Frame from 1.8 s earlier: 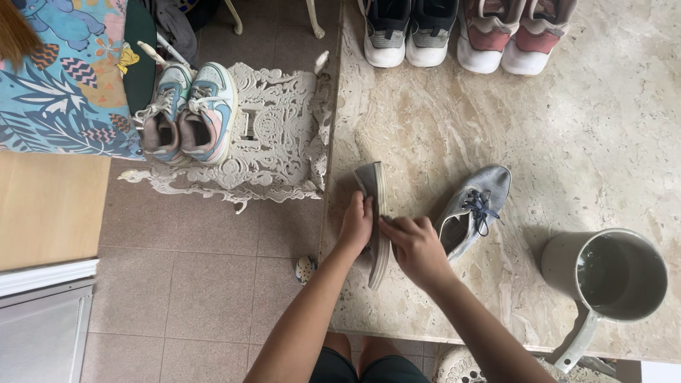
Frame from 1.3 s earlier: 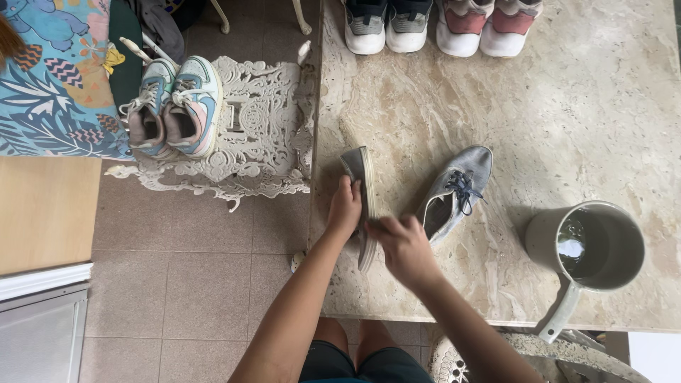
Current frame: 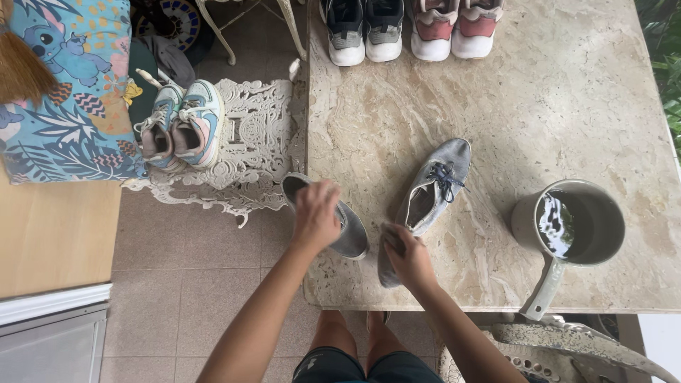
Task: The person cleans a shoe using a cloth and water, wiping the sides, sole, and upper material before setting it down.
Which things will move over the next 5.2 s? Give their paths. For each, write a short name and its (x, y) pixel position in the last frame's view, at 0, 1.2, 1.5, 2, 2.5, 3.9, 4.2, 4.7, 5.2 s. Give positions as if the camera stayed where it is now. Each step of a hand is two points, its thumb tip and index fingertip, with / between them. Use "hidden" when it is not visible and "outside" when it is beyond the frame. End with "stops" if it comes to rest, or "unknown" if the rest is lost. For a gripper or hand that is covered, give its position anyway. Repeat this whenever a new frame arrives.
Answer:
grey canvas sneaker: (332, 220) (328, 226) (329, 222) (329, 225) (335, 223) (345, 208) (339, 219) (347, 218) (347, 220)
grey cleaning cloth: (388, 261) (396, 207) (368, 195) (344, 213) (362, 243) (413, 255) (398, 259) (364, 220) (397, 275)
left hand: (334, 215)/(339, 187) (347, 217)/(336, 207) (334, 206)/(335, 196) (332, 203)/(329, 192) (346, 207)/(334, 194) (348, 216)/(339, 212) (344, 209)/(337, 211) (348, 201)/(349, 206) (350, 201)/(346, 213)
right hand: (389, 244)/(394, 223) (413, 186)/(411, 179) (370, 170)/(373, 160) (344, 220)/(339, 207) (358, 219)/(352, 204) (409, 231)/(410, 213) (391, 238)/(391, 222) (363, 229)/(357, 219) (366, 250)/(361, 240)

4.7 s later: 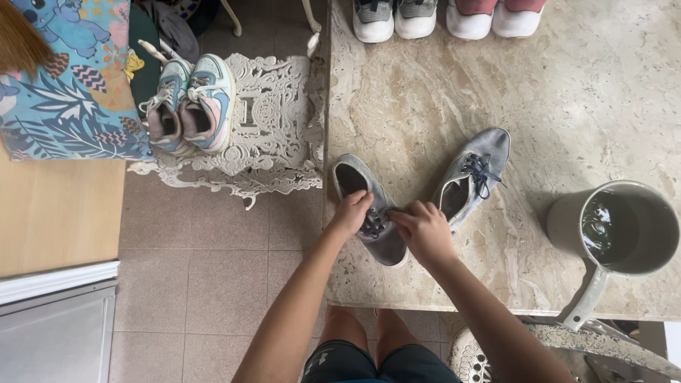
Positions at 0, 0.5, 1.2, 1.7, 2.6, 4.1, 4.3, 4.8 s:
grey canvas sneaker: (369, 212) (371, 215) (367, 230) (371, 238) (367, 228) (377, 214) (379, 219) (379, 207)
grey cleaning cloth: (393, 217) (426, 276) (414, 252) (438, 248) (438, 269) (432, 268) (446, 231) (429, 263)
left hand: (371, 195)/(371, 199) (375, 195)/(369, 207) (373, 208)/(377, 214) (385, 217)/(385, 222) (373, 197)/(382, 188) (387, 172)/(384, 183) (395, 180)/(393, 188) (383, 160)/(379, 168)
right hand: (391, 227)/(385, 216) (393, 248)/(388, 238) (396, 219)/(386, 207) (415, 195)/(409, 185) (402, 224)/(391, 210) (404, 222)/(389, 212) (428, 184)/(414, 167) (414, 213)/(400, 195)

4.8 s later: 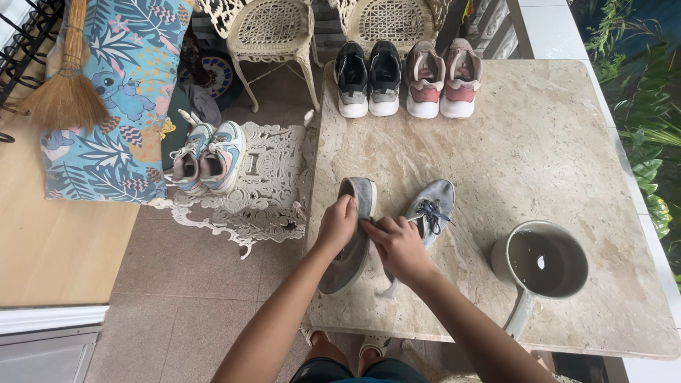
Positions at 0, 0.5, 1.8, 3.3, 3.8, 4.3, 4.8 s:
grey canvas sneaker: (351, 238) (341, 233) (346, 215) (342, 222) (349, 224) (346, 213) (346, 218)
grey cleaning cloth: (388, 283) (390, 271) (373, 257) (390, 220) (368, 199) (387, 227) (390, 233)
left hand: (354, 198)/(352, 207) (318, 204)/(320, 209) (356, 239)/(348, 217) (341, 214)/(348, 195) (341, 220)/(350, 197) (337, 227)/(361, 212) (358, 243)/(344, 200)
right hand: (376, 240)/(365, 224) (391, 235)/(394, 217) (370, 214)/(368, 198) (401, 201)/(406, 195) (358, 208)/(356, 198) (397, 206)/(395, 199) (394, 231)/(402, 209)

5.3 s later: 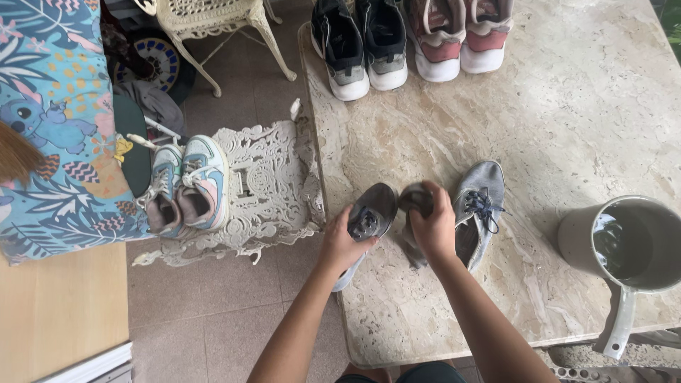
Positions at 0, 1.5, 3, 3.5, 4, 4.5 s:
grey canvas sneaker: (364, 228) (359, 237) (362, 233) (365, 233) (387, 226) (384, 229)
grey cleaning cloth: (414, 218) (370, 214) (396, 283) (400, 295) (410, 278) (432, 258)
left hand: (378, 241)/(348, 204) (354, 220)/(357, 218) (361, 218)/(358, 213) (371, 219)/(344, 217) (397, 290)/(383, 276) (392, 238)/(388, 241)
right hand: (415, 212)/(423, 181) (378, 226)/(367, 200) (391, 280)/(377, 263) (402, 293)/(387, 278) (406, 268)/(409, 243) (436, 237)/(435, 225)

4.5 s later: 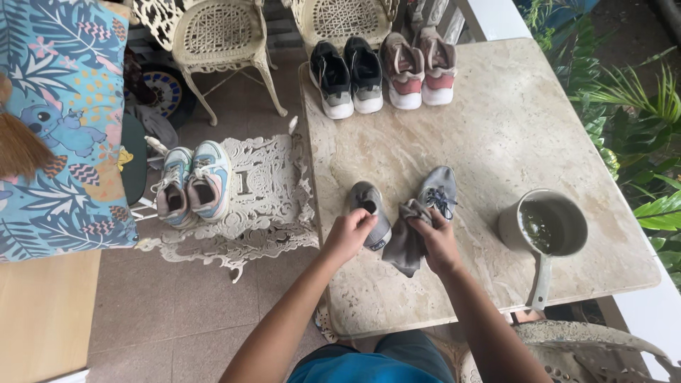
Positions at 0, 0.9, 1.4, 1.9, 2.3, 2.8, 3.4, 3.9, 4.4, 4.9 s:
grey canvas sneaker: (368, 213) (397, 209) (398, 207) (392, 216) (368, 213) (351, 203) (351, 190) (371, 179) (388, 180) (384, 188)
grey cleaning cloth: (406, 240) (422, 202) (432, 198) (420, 205) (391, 197) (354, 183) (368, 181) (378, 175) (409, 200) (433, 205)
left hand: (374, 219)/(371, 224) (386, 193)/(396, 194) (381, 194)/(392, 194) (372, 198)/(382, 202) (347, 191)/(350, 189) (340, 193)/(351, 188) (335, 185)/(351, 180) (347, 175)/(365, 174) (365, 176)/(381, 170) (374, 182)/(381, 183)
right hand: (409, 222)/(409, 214) (423, 218)/(414, 205) (437, 197)/(426, 184) (419, 197)/(409, 185) (384, 214)/(382, 191) (361, 199)/(357, 178) (369, 191)/(370, 171) (376, 191)/(377, 171) (418, 180)/(423, 161) (433, 191)/(432, 178)

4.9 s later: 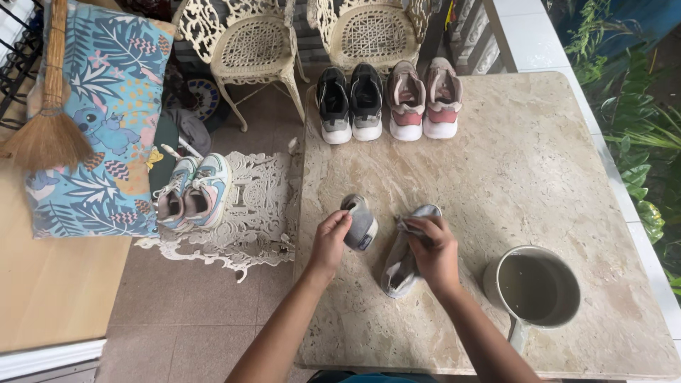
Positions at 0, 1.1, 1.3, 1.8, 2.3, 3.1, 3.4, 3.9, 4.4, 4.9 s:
grey canvas sneaker: (359, 222) (334, 250) (333, 243) (335, 244) (321, 249) (316, 232) (317, 231) (317, 237) (334, 237) (334, 238)
grey cleaning cloth: (404, 247) (348, 230) (343, 233) (344, 239) (329, 241) (374, 266) (371, 267) (361, 275) (356, 246) (365, 257)
left hand: (348, 215)/(358, 216) (313, 220)/(340, 233) (316, 218)/(340, 236) (332, 218)/(332, 234) (309, 228)/(312, 239) (340, 271)/(333, 277) (336, 252)/(330, 251) (333, 244)/(322, 248) (329, 249)/(334, 251) (332, 247)/(330, 249)
right hand: (407, 232)/(407, 219) (352, 244)/(340, 231) (343, 261)/(330, 255) (346, 259)/(337, 248) (333, 254)/(324, 243) (382, 246)/(390, 236) (379, 251)/(379, 243) (374, 252)/(379, 246) (352, 247)/(355, 228) (363, 249)/(373, 232)

